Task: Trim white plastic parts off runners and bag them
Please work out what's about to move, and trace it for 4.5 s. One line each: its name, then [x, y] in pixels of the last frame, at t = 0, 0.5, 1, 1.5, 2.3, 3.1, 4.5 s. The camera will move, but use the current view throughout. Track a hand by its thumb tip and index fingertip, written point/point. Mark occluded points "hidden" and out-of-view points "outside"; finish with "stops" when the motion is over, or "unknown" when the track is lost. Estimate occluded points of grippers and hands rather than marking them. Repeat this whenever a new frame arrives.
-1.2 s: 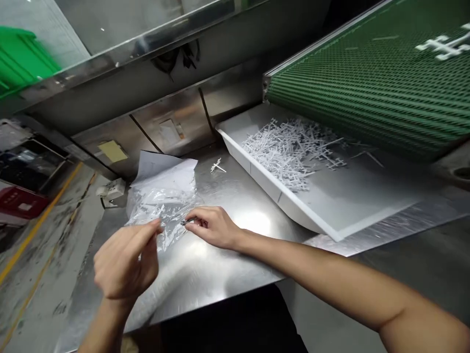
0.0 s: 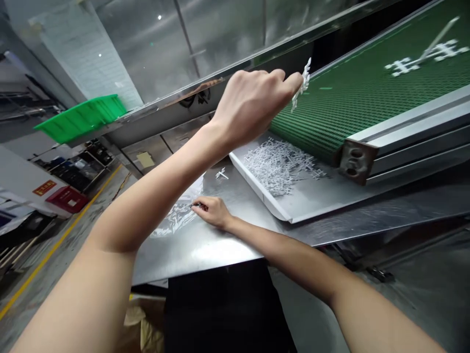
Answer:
small metal clippers: [195, 204] [195, 204] [204, 202] [203, 205] [186, 221] [186, 223] [187, 226]
white plastic runner with parts: [302, 84] [92, 278] [96, 302] [151, 252] [189, 234] [193, 239] [198, 238]
left hand: [276, 91]/[278, 101] [97, 283]/[103, 279] [94, 311]/[102, 308] [147, 255]/[153, 258] [172, 234]/[177, 235] [179, 234]/[181, 235] [182, 232]/[184, 234]
right hand: [192, 207]/[192, 207] [195, 206]/[196, 205] [202, 203]/[204, 201] [202, 204]/[204, 202] [185, 222]/[188, 219] [186, 222]/[188, 226] [187, 223]/[189, 226]

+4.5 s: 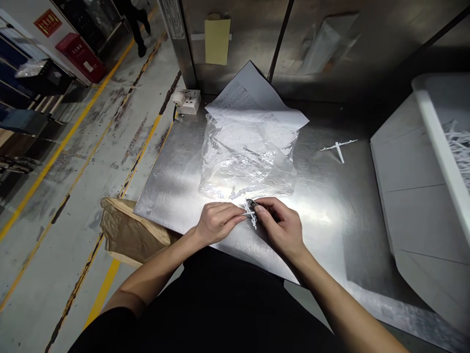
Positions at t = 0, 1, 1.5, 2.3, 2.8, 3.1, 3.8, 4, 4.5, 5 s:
small metal clippers: [252, 205] [255, 204] [255, 204] [261, 199] [258, 202] [262, 201] [256, 205] stops
white plastic runner with parts: [250, 214] [253, 210] [252, 210] [251, 207] [251, 207] [250, 205] [246, 203] stops
left hand: [248, 216]/[247, 216] [245, 210]/[247, 210] [245, 210]/[246, 210] [246, 210]/[246, 211] [245, 209]/[247, 210] [240, 205]/[244, 208] [235, 201]/[240, 207] stops
right hand: [256, 206]/[253, 204] [260, 206]/[256, 205] [259, 207]/[256, 204] [266, 201]/[261, 201] [263, 204]/[260, 204] [266, 203]/[263, 202] [260, 205]/[258, 205] stops

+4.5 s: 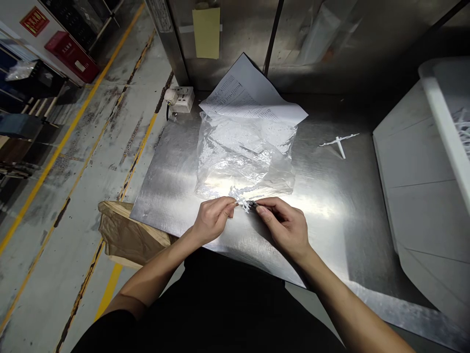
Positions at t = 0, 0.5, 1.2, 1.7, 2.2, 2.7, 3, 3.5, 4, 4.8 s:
white plastic runner with parts: [243, 203] [242, 203] [244, 200] [242, 200] [243, 199] [243, 200] [247, 205] stops
left hand: [233, 204]/[237, 210] [232, 203]/[237, 210] [233, 201]/[236, 209] [233, 201]/[237, 209] [236, 202]/[239, 204] [236, 201]/[239, 205] [238, 206]/[241, 211] [242, 211]/[242, 216] [242, 213]/[244, 216] [240, 209]/[243, 213]

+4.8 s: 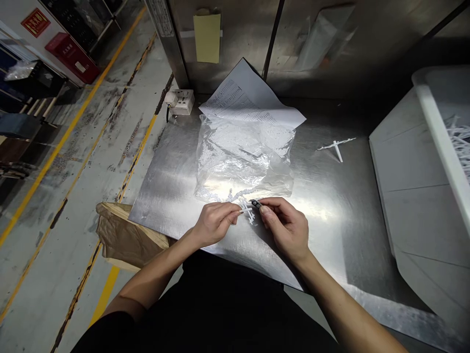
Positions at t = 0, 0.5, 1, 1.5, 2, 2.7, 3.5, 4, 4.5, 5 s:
small metal clippers: [256, 204] [254, 206] [253, 210] [251, 210] [251, 212] [251, 208] [252, 207] [251, 209] [250, 206] [250, 212]
white plastic runner with parts: [248, 211] [250, 212] [250, 214] [250, 215] [250, 216] [250, 215] [244, 208] [243, 207] stops
left hand: [239, 212]/[242, 216] [242, 214]/[245, 213] [241, 214]/[245, 213] [242, 215]/[245, 215] [242, 215]/[246, 215] [243, 215]/[247, 214] [232, 205]/[238, 207] stops
right hand: [261, 206]/[257, 203] [259, 208]/[255, 205] [258, 211]/[253, 208] [256, 212]/[252, 209] [255, 214]/[252, 209] [256, 210]/[252, 208] [257, 209]/[253, 208] [255, 211]/[253, 208] [256, 207]/[252, 206] [254, 214]/[251, 212]

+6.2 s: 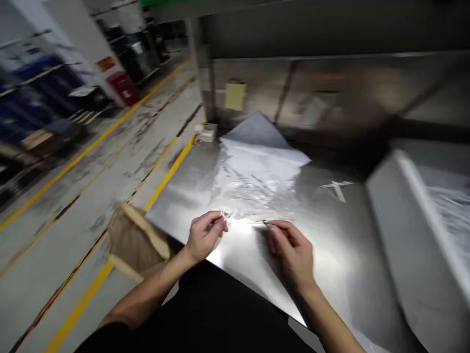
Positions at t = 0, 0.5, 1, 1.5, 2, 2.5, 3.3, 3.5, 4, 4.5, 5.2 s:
small metal clippers: [267, 225] [262, 225] [258, 226] [270, 221] [272, 224] [273, 218] [274, 209] [274, 211] [275, 211] [272, 213] [270, 215]
white plastic runner with parts: [227, 218] [145, 226] hidden hidden hidden hidden hidden hidden hidden hidden hidden
white plastic runner with parts: hidden hidden hidden hidden hidden [391, 253] [261, 213] [261, 215] [266, 218] [264, 220] [263, 221]
left hand: [223, 220]/[226, 221] [139, 233]/[147, 232] unknown

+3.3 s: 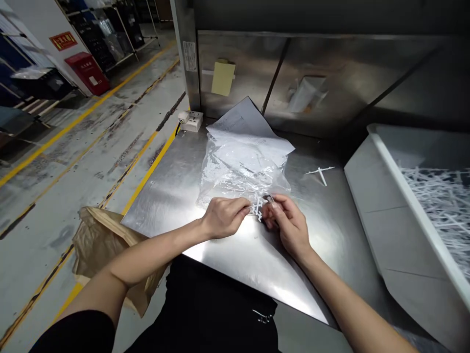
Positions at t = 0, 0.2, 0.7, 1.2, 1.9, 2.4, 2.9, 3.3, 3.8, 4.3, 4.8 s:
small metal clippers: [269, 200] [269, 202] [269, 203] [266, 205] [264, 207] [263, 209] [263, 210] [261, 210] [263, 212] [262, 214] [259, 212]
white plastic runner with parts: [258, 206] [258, 208] [264, 210] [260, 212] [259, 214] stops
left hand: [247, 210]/[248, 210] [247, 207]/[248, 208] [252, 211]/[254, 210] [249, 212]/[241, 218] [248, 212]/[244, 217] [250, 215]/[243, 220] [256, 218]/[248, 220] [254, 218]/[247, 221] [253, 216]/[248, 219] stops
right hand: [271, 203]/[267, 200] [272, 205]/[268, 203] [274, 206]/[267, 205] [271, 211]/[265, 206] [267, 210]/[262, 205] [268, 214]/[263, 207] [268, 213]/[262, 208] [266, 212]/[260, 208] [269, 217]/[264, 209] [266, 218]/[261, 211] [265, 215]/[260, 211]

